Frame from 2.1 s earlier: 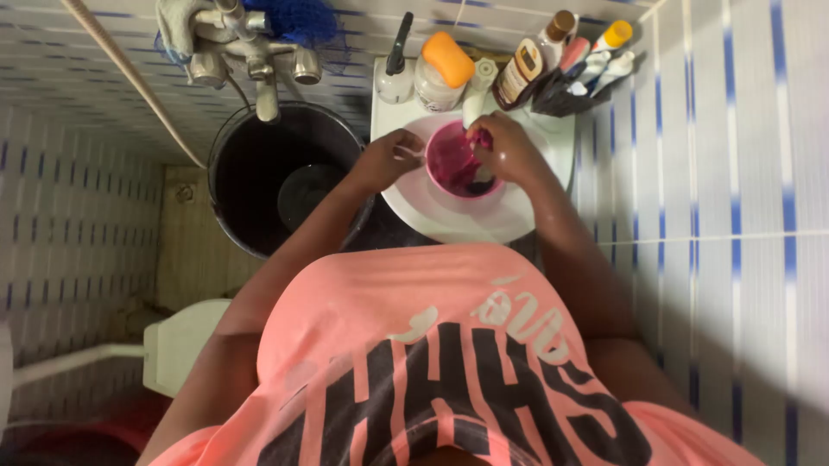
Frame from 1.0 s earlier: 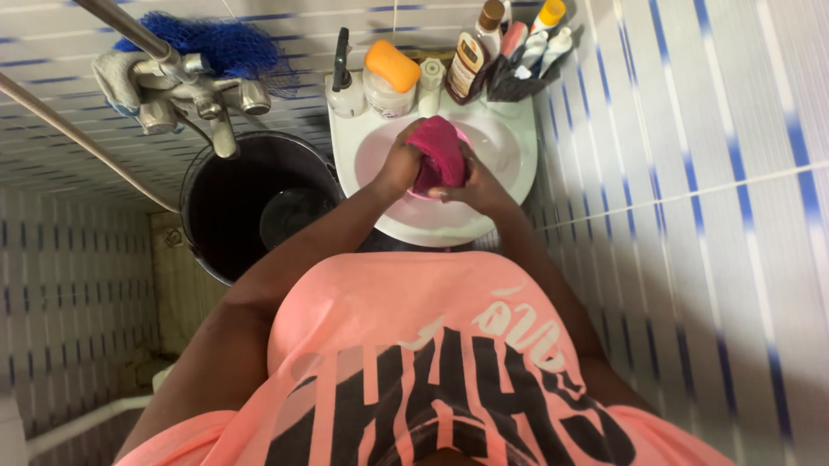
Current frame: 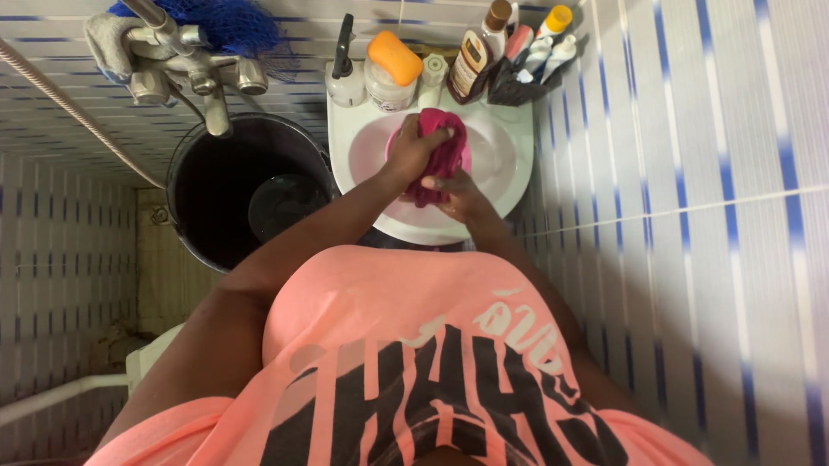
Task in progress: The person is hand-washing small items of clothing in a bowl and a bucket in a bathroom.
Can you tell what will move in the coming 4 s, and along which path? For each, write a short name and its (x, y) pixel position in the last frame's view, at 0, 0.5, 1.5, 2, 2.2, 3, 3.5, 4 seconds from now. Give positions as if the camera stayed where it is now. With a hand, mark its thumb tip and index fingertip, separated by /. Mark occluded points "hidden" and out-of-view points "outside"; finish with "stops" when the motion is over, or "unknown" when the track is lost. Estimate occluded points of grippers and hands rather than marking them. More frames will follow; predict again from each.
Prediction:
left hand: (446, 129)/(439, 121) (415, 137)/(434, 124) (454, 145)/(440, 134) (407, 98)/(466, 107) (453, 107)/(461, 98) (450, 140)/(450, 136) (437, 128)/(442, 128) (442, 140)/(436, 135)
right hand: (428, 181)/(413, 160) (458, 183)/(426, 170) (411, 178)/(417, 170) (464, 150)/(434, 173) (456, 148)/(428, 171) (410, 172)/(420, 172) (408, 166)/(417, 163) (402, 175)/(414, 157)

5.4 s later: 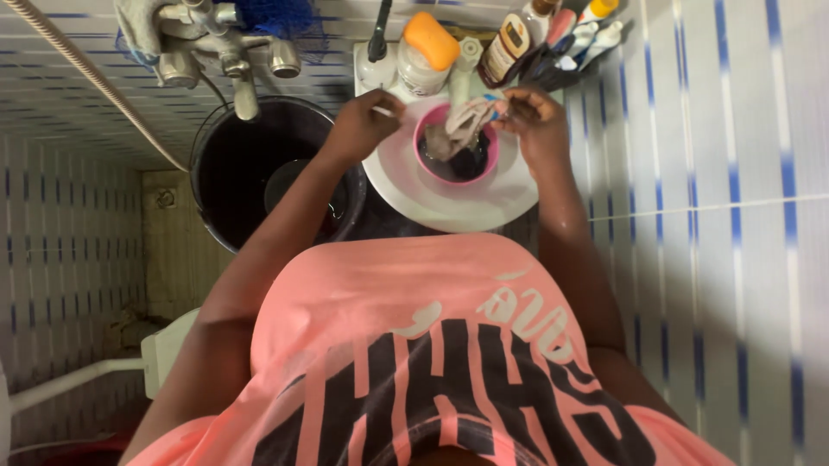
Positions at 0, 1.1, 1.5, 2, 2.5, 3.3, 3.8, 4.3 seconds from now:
beige garment with blue marks: (464, 126) (451, 116) (451, 115) (445, 123) (453, 113) (490, 89) (442, 149) (425, 146)
left hand: (398, 125)/(398, 109) (460, 69)/(467, 52) (445, 72)/(449, 50) (463, 76)/(460, 65) (427, 66)/(412, 53) (544, 12)/(527, 5) (362, 106)/(359, 107) (317, 152)/(321, 154)
right hand: (504, 104)/(506, 94) (481, 101)/(500, 80) (484, 120)/(488, 110) (463, 123)/(471, 117) (521, 114)/(525, 107) (545, 36)/(554, 8) (443, 154)/(441, 144) (439, 155)/(434, 143)

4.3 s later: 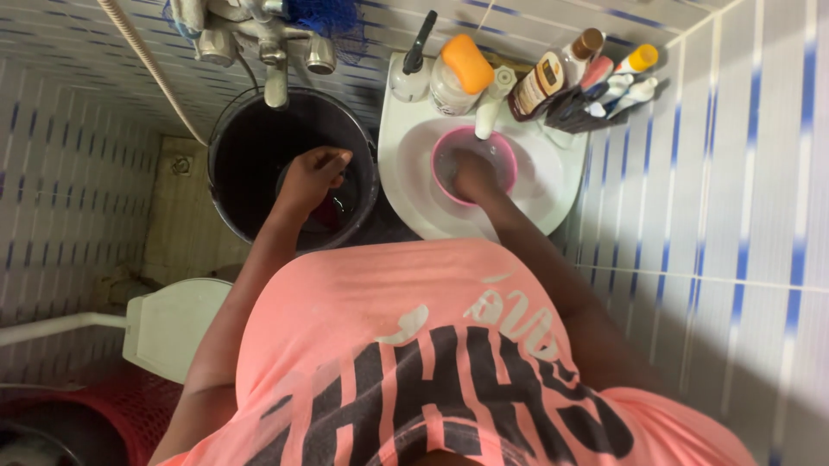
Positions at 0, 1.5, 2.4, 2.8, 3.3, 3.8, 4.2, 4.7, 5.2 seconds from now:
beige garment with blue marks: (449, 166) (489, 160) (470, 160) (468, 172) (549, 131) (470, 169) (469, 163) (507, 138) (505, 173)
left hand: (345, 157)/(349, 158) (335, 162)/(341, 161) (325, 171)/(332, 168) (332, 166)/(336, 166) (332, 163)/(338, 161) (324, 167)/(329, 167) (326, 170)/(330, 170) (455, 173)/(458, 115) (472, 159)/(482, 133)
right hand: (460, 176)/(458, 164) (513, 143)/(515, 135) (454, 174)/(454, 165) (477, 162)/(478, 152) (609, 79)/(619, 63) (467, 184)/(464, 180) (457, 184)/(457, 175) (552, 99)/(555, 80) (572, 179)/(574, 168)

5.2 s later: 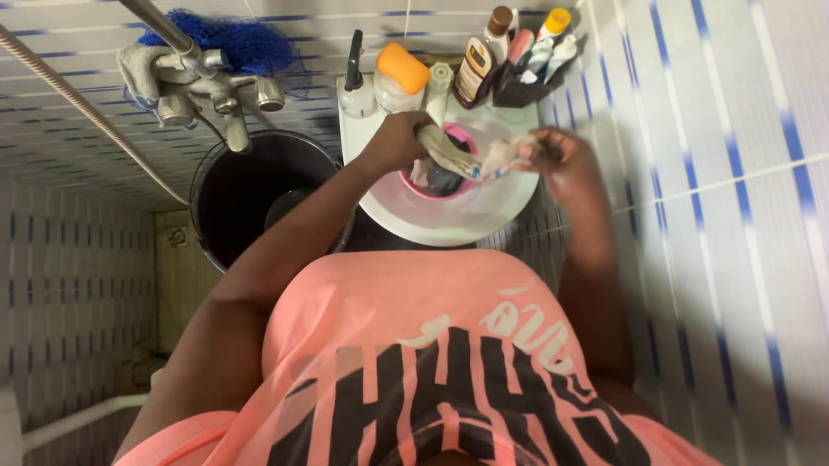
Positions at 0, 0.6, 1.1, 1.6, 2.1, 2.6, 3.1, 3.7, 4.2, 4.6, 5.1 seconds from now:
beige garment with blue marks: (464, 158) (451, 146) (437, 157) (451, 144) (456, 167) (445, 182) (446, 175) (448, 176) (338, 186) (259, 201) (272, 205)
black garment: (444, 180) (444, 180) (444, 180) (444, 180) (444, 180) (444, 180) (444, 180) (444, 180) (444, 180) (380, 179) (356, 175)
left hand: (431, 152)/(433, 126) (457, 157)/(462, 122) (410, 187)/(402, 145) (459, 134)/(449, 108) (444, 167)/(469, 142) (437, 189)/(436, 179) (437, 177)/(432, 172) (444, 192)/(438, 182) (357, 215)/(354, 188) (278, 210)/(268, 208) (287, 211)/(288, 213)
right hand: (527, 148)/(527, 137) (426, 169)/(436, 149) (445, 164)/(443, 138) (443, 174)/(433, 143) (458, 180)/(439, 176) (436, 200)/(443, 197) (443, 172)/(437, 162) (448, 180)/(439, 158) (466, 178)/(465, 171) (459, 167)/(467, 162) (468, 139)/(475, 138)

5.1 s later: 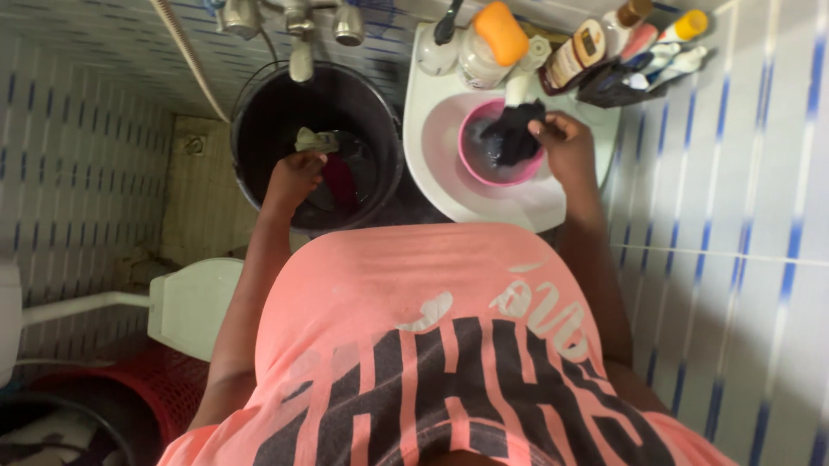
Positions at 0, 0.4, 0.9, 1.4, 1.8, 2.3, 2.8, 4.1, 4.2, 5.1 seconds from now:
black garment: (516, 133) (588, 134) (514, 135) (523, 148) (668, 146) (769, 158) (693, 102) (658, 107) (662, 108) (520, 135)
left hand: (324, 157)/(324, 159) (356, 148)/(356, 144) (335, 160)/(336, 157) (333, 157)/(334, 154) (421, 123)/(419, 115) (536, 115)/(537, 109) (515, 89)/(510, 84) (492, 58)/(488, 45) (506, 64)/(503, 53) (359, 128)/(368, 123)
right hand: (531, 125)/(538, 126) (555, 120)/(578, 120) (485, 163)/(483, 158) (497, 162)/(510, 154) (558, 126)/(586, 124) (553, 126)/(574, 112) (482, 149)/(501, 138) (668, 100)/(669, 92) (653, 100)/(657, 87) (480, 164)/(478, 160)

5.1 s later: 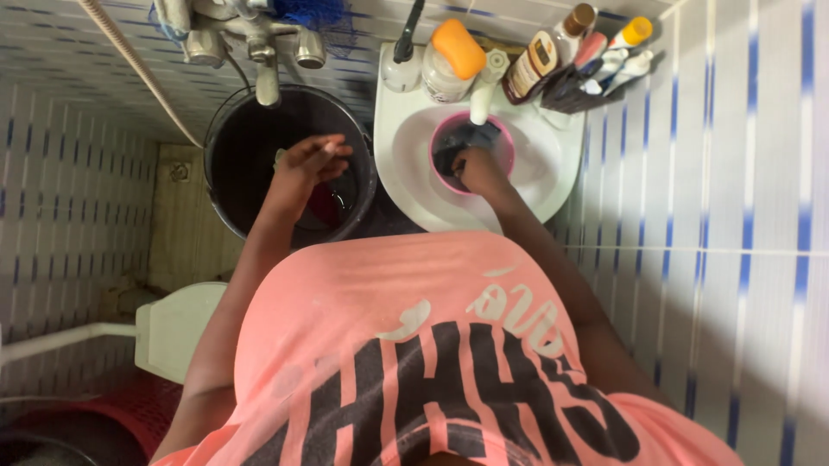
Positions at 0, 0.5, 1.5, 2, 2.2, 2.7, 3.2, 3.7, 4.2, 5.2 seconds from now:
black garment: (464, 149) (478, 148) (464, 150) (460, 152) (463, 152) (481, 148) (470, 145) (467, 152) (491, 142) (454, 151)
left hand: (329, 146)/(339, 140) (299, 161)/(309, 155) (306, 159)/(316, 153) (294, 162)/(304, 156) (300, 158)/(309, 152) (311, 155)/(321, 151) (298, 162)/(307, 158) (398, 142)/(401, 120) (455, 144)/(457, 133) (448, 178)/(456, 127)
right hand: (456, 172)/(453, 168) (462, 169)/(463, 161) (457, 169)/(456, 161) (465, 164)/(463, 160) (485, 144)/(486, 133) (510, 127)/(515, 113) (459, 164)/(457, 158) (485, 129)/(487, 121) (543, 161)/(547, 146) (458, 166)/(458, 132)

